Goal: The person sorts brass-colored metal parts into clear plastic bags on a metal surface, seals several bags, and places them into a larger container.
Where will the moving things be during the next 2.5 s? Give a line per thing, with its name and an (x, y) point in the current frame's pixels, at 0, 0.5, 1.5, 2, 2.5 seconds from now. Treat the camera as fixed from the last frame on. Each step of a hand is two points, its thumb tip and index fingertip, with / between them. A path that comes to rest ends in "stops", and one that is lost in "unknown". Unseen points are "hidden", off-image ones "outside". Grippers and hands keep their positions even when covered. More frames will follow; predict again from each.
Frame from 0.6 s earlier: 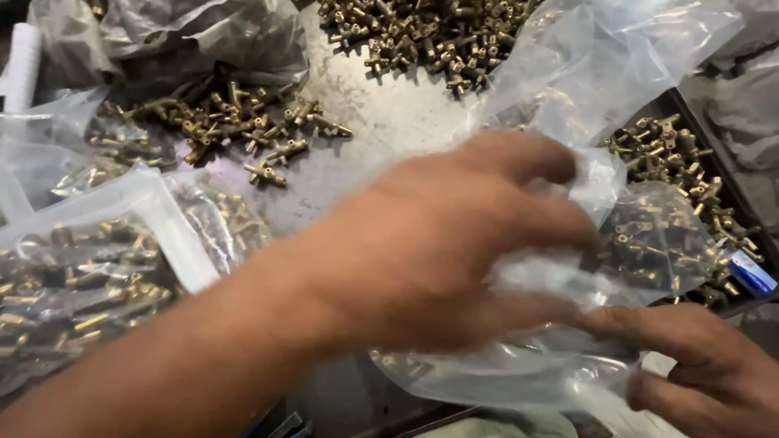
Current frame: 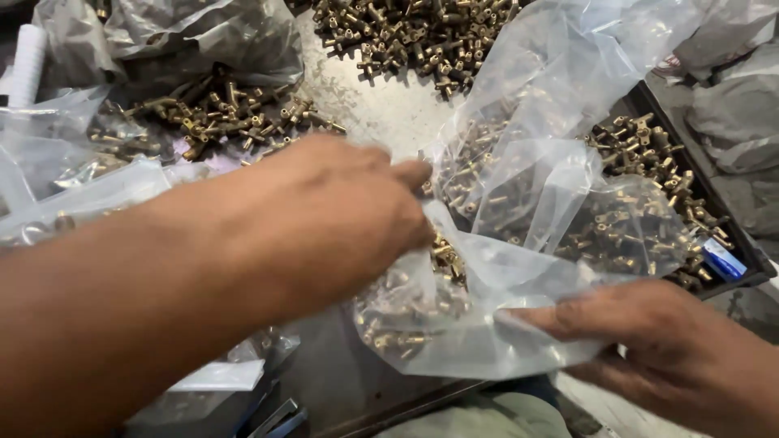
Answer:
clear plastic bag of brass parts: (450, 304) (415, 322) (422, 302) (425, 297) (429, 364)
left hand: (417, 179)/(430, 167) (277, 411)/(262, 392) (251, 432)/(235, 420) (279, 347)/(201, 366) (323, 389)/(286, 303)
right hand: (569, 374)/(510, 319) (614, 298)/(599, 285) (652, 286)/(634, 270) (629, 241)/(630, 227) (588, 362)/(577, 263)

